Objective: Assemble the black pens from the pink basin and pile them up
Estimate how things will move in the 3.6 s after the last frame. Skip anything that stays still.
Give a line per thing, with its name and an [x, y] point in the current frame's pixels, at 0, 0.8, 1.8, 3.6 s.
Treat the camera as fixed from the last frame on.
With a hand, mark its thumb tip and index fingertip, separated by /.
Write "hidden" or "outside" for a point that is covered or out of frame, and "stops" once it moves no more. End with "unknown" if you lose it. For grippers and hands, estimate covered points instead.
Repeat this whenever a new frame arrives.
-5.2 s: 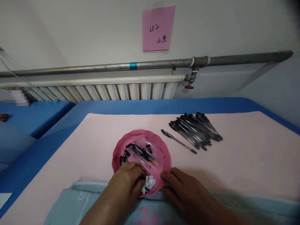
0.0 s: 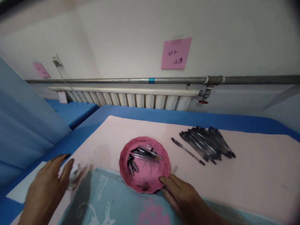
left hand: [73, 157]/[71, 154] [125, 134]/[127, 133] [130, 136]/[131, 135] [132, 142]/[131, 142]
right hand: [165, 185]/[158, 178] [165, 185]/[161, 174] [158, 156]/[154, 157] [153, 153]/[149, 156]

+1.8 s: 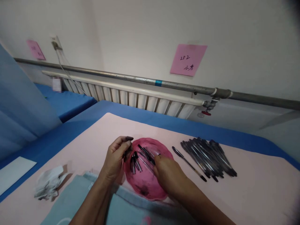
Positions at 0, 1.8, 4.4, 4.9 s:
black ink refill: hidden [128, 145] [116, 140] [116, 140]
left hand: [132, 141]/[132, 139] [133, 148]/[132, 148] [118, 138]/[116, 138] [118, 137]/[117, 138]

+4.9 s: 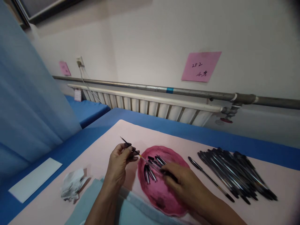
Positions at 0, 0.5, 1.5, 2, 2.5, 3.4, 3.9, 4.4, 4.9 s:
clear pen barrel: hidden [155, 164] [149, 165] [149, 164] [149, 161] [150, 159] stops
black ink refill: [131, 148] [141, 152] hidden hidden hidden hidden hidden hidden hidden
left hand: [133, 145]/[132, 146] [145, 152]/[143, 153] [149, 151]/[149, 148] [150, 152]/[150, 150] [151, 156]/[145, 149] [154, 155]/[147, 153] [153, 154]/[146, 153] [153, 155]/[147, 155] [153, 156]/[148, 156]

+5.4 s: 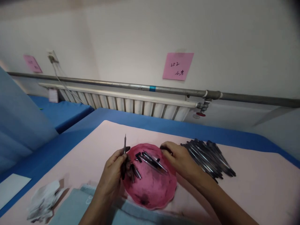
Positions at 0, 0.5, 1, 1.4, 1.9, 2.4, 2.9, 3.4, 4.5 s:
clear pen barrel: [125, 156] [119, 158] [121, 160] [128, 161] [138, 167] [138, 165] [136, 166] [135, 166] [126, 163]
black rubber pen grip: hidden hidden hidden [145, 143] [151, 141] [146, 147] [143, 152] [141, 155] hidden
left hand: [131, 153]/[131, 148] [124, 150]/[126, 147] [127, 152]/[129, 148] [133, 155]/[136, 154] [141, 163]/[146, 160] [141, 158]/[143, 165] [142, 158]/[141, 165] [142, 158]/[140, 151] [130, 149]/[131, 156]
right hand: [164, 149]/[159, 151] [158, 163]/[152, 166] [139, 161]/[135, 165] [148, 147]/[140, 142] [152, 141]/[152, 136] [147, 147]/[147, 139] [143, 152]/[143, 143] [140, 159]/[139, 151] [142, 158]/[138, 161]

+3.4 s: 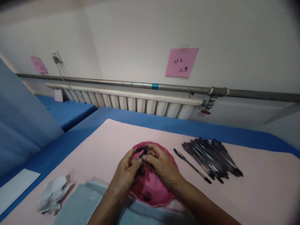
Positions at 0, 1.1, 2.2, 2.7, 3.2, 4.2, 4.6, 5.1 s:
clear pen barrel: [138, 164] [129, 161] [137, 164] stops
left hand: [145, 156]/[143, 149] [133, 147]/[134, 154] [144, 157]/[143, 165] stops
right hand: [143, 157]/[142, 149] [144, 156]/[141, 159] [151, 149]/[147, 147] [149, 149]/[148, 142] [148, 149]/[148, 143] [146, 150]/[145, 148] stops

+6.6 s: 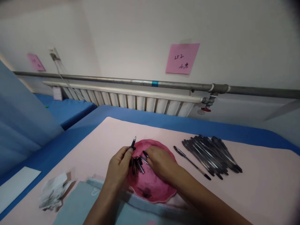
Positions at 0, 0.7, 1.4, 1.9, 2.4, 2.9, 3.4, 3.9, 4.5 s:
clear pen barrel: [129, 156] [140, 155] [138, 157] [192, 153] [192, 157] [193, 161] stops
clear and black pen cap: hidden [152, 137] [141, 143] [182, 142] [181, 145] [179, 148] stops
second clear pen barrel: hidden hidden hidden [155, 153] [155, 153] [154, 156] [152, 157] [151, 151] [132, 155]
left hand: [134, 148]/[136, 153] [142, 154]/[145, 159] [139, 151]/[144, 151] [134, 147]/[137, 145] [132, 147]/[136, 148] [128, 147]/[130, 146] [129, 148]/[131, 147] [134, 150]/[137, 152] [134, 147]/[137, 147]
right hand: [149, 158]/[145, 161] [153, 140]/[153, 135] [138, 165]/[136, 158] [194, 152]/[191, 155] [168, 155]/[165, 161] [161, 164]/[155, 167] [162, 166]/[153, 160] [158, 159]/[154, 158] [163, 166]/[154, 165]

